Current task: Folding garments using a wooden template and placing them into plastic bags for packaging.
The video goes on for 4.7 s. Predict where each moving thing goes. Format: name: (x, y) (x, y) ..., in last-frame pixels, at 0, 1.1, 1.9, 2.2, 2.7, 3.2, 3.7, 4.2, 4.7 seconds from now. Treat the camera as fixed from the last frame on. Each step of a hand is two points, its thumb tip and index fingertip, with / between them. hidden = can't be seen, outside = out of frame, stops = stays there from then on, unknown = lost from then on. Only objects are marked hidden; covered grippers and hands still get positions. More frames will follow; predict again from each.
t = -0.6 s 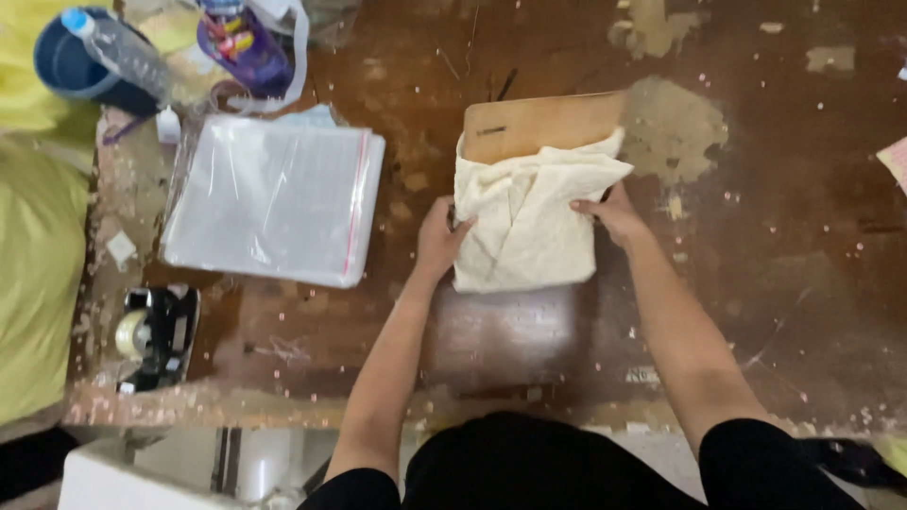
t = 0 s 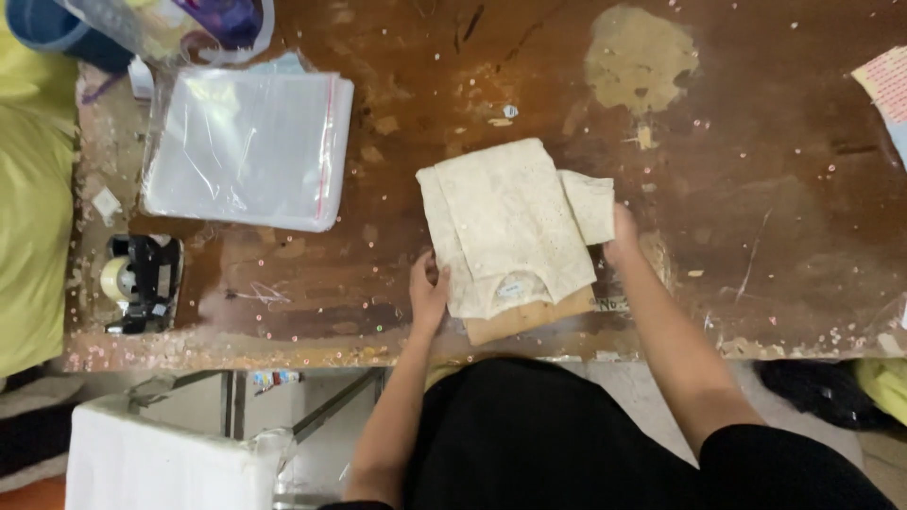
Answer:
wooden folding board: (530, 317) (547, 304) (547, 304) (547, 304) (547, 304) (530, 312) (530, 311) (545, 322) (694, 328)
left hand: (446, 267)/(433, 255) (558, 184)/(563, 163) (563, 207)/(563, 187) (559, 211)/(559, 189) (492, 193)/(490, 172) (452, 266)/(434, 270) (455, 271)/(447, 270) (494, 232)/(490, 198) (493, 229)/(502, 198)
right hand: (603, 206)/(593, 204) (568, 175)/(564, 162) (532, 132)/(543, 126) (530, 140)/(536, 131) (537, 137)/(544, 120) (572, 243)/(590, 236) (583, 254)/(589, 246) (547, 329)/(550, 332) (665, 408)/(675, 411)

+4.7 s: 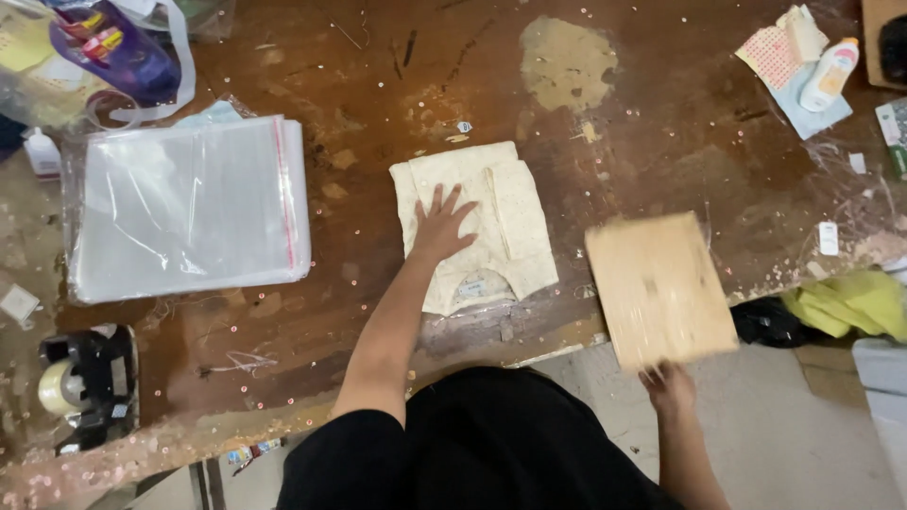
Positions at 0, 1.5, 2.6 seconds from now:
cream shirt: (475, 227) (463, 245) (541, 282)
wooden folding board: (660, 290) (635, 191) (635, 191)
left hand: (475, 238)/(477, 207) (393, 261)/(382, 237) (465, 290)/(472, 279)
right hand: (657, 369)/(664, 369) (447, 251)/(473, 232) (521, 298)/(544, 289)

